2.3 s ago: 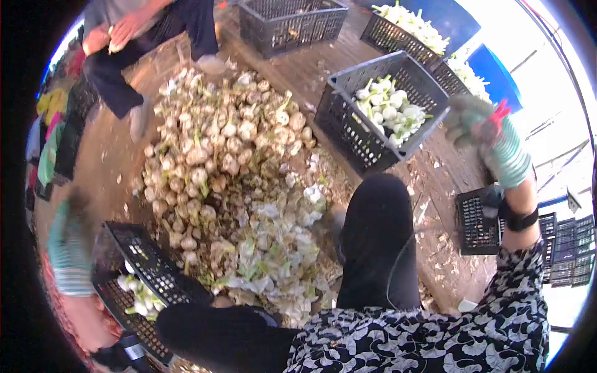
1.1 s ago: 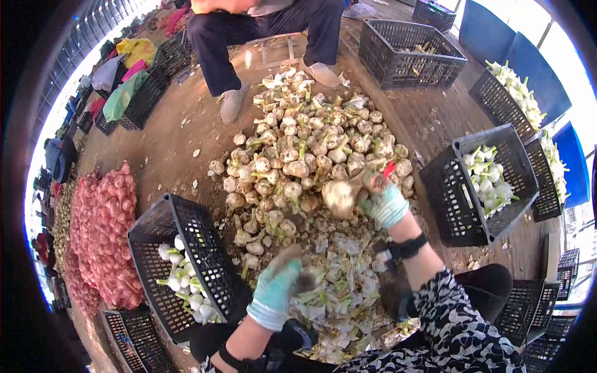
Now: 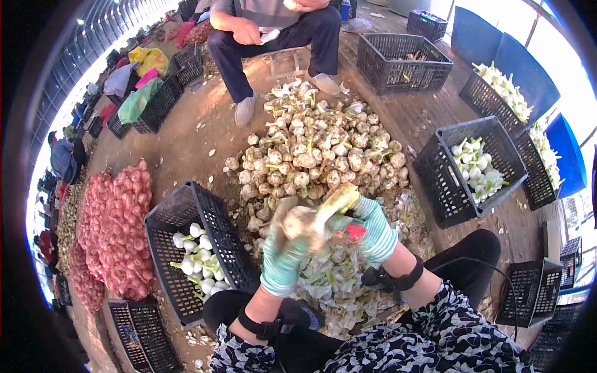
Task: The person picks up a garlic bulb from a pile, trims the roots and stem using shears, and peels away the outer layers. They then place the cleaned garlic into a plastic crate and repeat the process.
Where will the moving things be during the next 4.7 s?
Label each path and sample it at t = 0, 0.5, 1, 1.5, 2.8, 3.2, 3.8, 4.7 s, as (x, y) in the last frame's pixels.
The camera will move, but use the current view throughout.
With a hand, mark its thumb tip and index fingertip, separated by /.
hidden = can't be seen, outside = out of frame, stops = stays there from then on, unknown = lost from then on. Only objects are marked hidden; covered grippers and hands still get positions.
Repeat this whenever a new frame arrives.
small knife with red-wrapped handle: (345, 233) (362, 226) (359, 231) (364, 227) (347, 229) (339, 226) (351, 196) (312, 237)
garlic bulb with stem: (302, 225) (305, 229) (319, 247) (318, 237) (288, 231) (286, 236) (195, 232) hidden
left hand: (302, 233)/(297, 203) (309, 241)/(306, 212) (330, 266)/(326, 222) (327, 256)/(318, 218) (272, 224)/(274, 211) (272, 215)/(279, 213) (207, 224)/(184, 216) (278, 193)/(300, 196)
right hand: (331, 221)/(328, 208) (356, 211)/(342, 209) (373, 217)/(366, 206) (342, 229)/(335, 219) (329, 213)/(323, 198) (340, 202)/(333, 207) (360, 200)/(363, 189) (310, 215)/(310, 183)

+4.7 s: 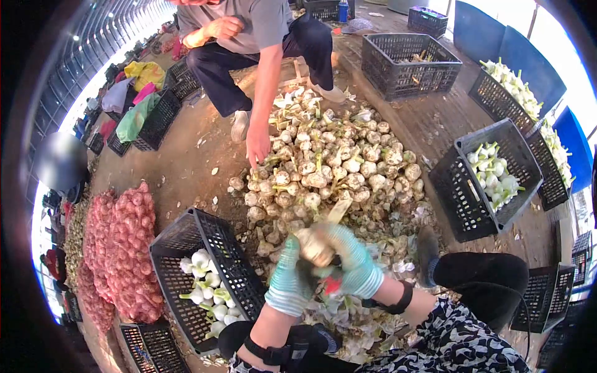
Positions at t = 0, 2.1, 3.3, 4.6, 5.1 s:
small knife with red-wrapped handle: (331, 283) (426, 264) (368, 284) (364, 294) (354, 293)
large garlic bulb with long green stem: (317, 247) (346, 295) (337, 276) (327, 278) (313, 275)
left hand: (290, 239)/(314, 236) (318, 283)/(348, 256) (356, 297)/(335, 247) (319, 270)/(323, 244) (292, 252)/(305, 248)
right hand: (327, 258)/(325, 223) (401, 272)/(364, 274) (361, 278)/(363, 261) (356, 286)/(356, 269) (343, 285)/(337, 278)

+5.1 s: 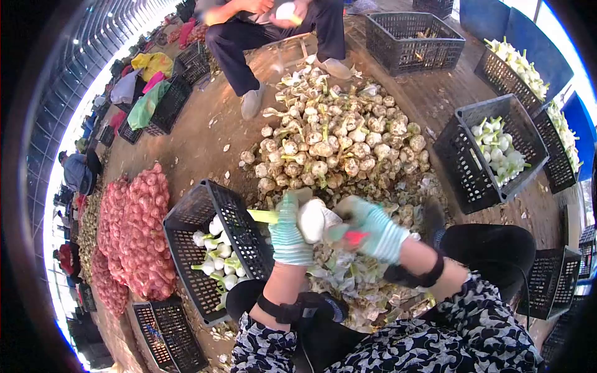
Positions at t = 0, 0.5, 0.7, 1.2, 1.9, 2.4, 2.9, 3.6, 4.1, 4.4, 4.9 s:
small knife with red-wrapped handle: (350, 239) (355, 237) (338, 263) (335, 230) (335, 186) (353, 163) (342, 214) (339, 215) (346, 219) (366, 212) (361, 200)
large garlic bulb with long green stem: (312, 220) (307, 225) (303, 220) (314, 222) (294, 224) (210, 220) hidden hidden hidden hidden hidden
small garlic bulb with stem: hidden hidden hidden hidden hidden (340, 173) (303, 199) (304, 207) (309, 205) (327, 217) (347, 218)
left hand: (291, 196)/(304, 194) (282, 195)/(298, 201) (281, 198)/(297, 195) (287, 203)/(307, 201) (273, 201)/(291, 203) (218, 212)/(200, 209) (310, 211)/(297, 188) (319, 221)/(297, 191) (325, 217)/(302, 187) (320, 223)/(326, 202) (333, 228)/(335, 206)
right hand: (338, 229)/(334, 223) (350, 228)/(344, 196) (331, 272)/(328, 262) (329, 222)/(327, 219) (343, 185)/(346, 178) (345, 159)/(338, 163) (338, 187)/(325, 186) (325, 207)/(322, 197) (334, 201)/(328, 191) (356, 198)/(347, 199) (357, 202)/(350, 198)

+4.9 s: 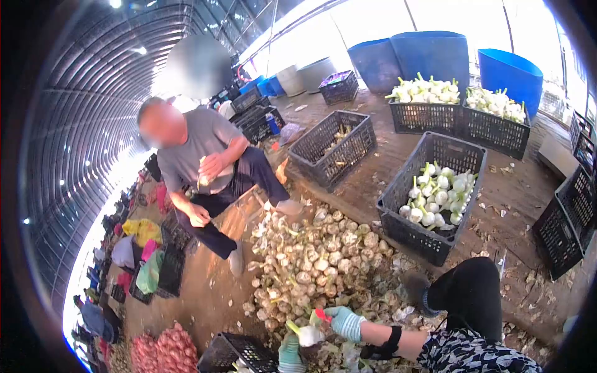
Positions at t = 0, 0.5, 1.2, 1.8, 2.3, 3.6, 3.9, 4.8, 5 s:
small knife with red-wrapped handle: (320, 318) (343, 321) (319, 336) (319, 337) (313, 347) (301, 362) (318, 334) (312, 355) (339, 292)
small garlic bulb with stem: (309, 335) (312, 337) (298, 338) (298, 340) (296, 342) (280, 355) (273, 356) (291, 348) (319, 296)
left hand: (297, 344)/(300, 329) (313, 343)/(310, 322) (310, 347)/(292, 325) (303, 348)/(287, 326) (305, 349)/(282, 328) (279, 352)/(266, 331) (263, 360)/(259, 332) (262, 337)/(283, 330) (265, 333)/(270, 326)
right hand: (316, 321)/(311, 320) (351, 309)/(344, 304) (311, 326)/(309, 325) (311, 338)/(306, 329) (306, 343)/(309, 335) (294, 350)/(292, 341) (310, 325)/(308, 326) (293, 347)/(291, 340) (326, 292)/(319, 290)

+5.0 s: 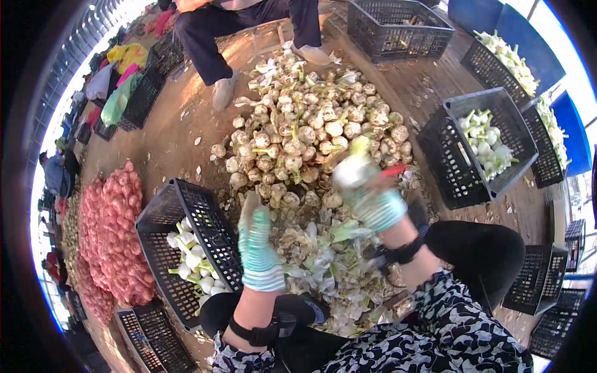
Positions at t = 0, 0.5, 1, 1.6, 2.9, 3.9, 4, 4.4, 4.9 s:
small knife with red-wrapped handle: (384, 177) (302, 167) (334, 216) (319, 235) (357, 214) (343, 233) (337, 236) (322, 246) (332, 204)
small garlic bulb with stem: hidden hidden (289, 217) (287, 218) (301, 231) (309, 224) (309, 223) (286, 224) (278, 234)
left hand: (262, 208)/(264, 193) (257, 208)/(259, 199) (274, 221)/(279, 203) (289, 241)/(272, 206) (282, 246)/(292, 213) (324, 245)/(306, 206) (325, 245)/(307, 206) (275, 217)/(289, 198) (261, 226)/(265, 216)
right hand: (371, 169)/(351, 160) (294, 184)/(291, 184) (316, 208)/(307, 194) (300, 219)/(297, 203) (336, 209)/(322, 211) (333, 226)/(332, 210) (332, 228)/(332, 211) (322, 231)/(319, 221) (329, 198)/(327, 199)

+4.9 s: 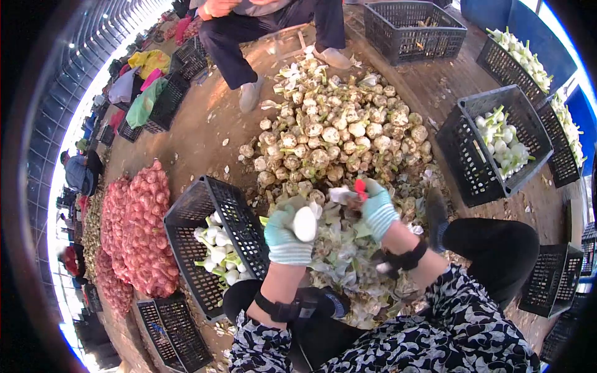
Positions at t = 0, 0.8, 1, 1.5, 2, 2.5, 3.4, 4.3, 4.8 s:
small knife with red-wrapped handle: (354, 196) (351, 220) (368, 206) (353, 191) (369, 174) (381, 185) (339, 217) (380, 207) (365, 210)
small garlic bulb with stem: (304, 224) (313, 230) (306, 215) (451, 129) (502, 161) hidden hidden hidden hidden
garlic bulb with thick stem: hidden hidden hidden hidden (348, 185) (345, 201) (319, 215) (329, 224) (318, 230)
left hand: (290, 214)/(294, 204) (302, 207)/(313, 206) (298, 197)/(311, 198) (411, 106)/(422, 124) (329, 186)/(333, 191) (358, 212)/(340, 188) (295, 206)/(325, 201) (321, 244)/(335, 207) (320, 247)/(318, 202)
right hand: (352, 190)/(350, 191) (350, 224)/(343, 211) (370, 212)/(367, 207) (365, 183)/(366, 169) (363, 176)/(359, 166) (368, 176)/(358, 169) (338, 210)/(335, 191) (367, 192)/(351, 191) (374, 188)/(366, 182)

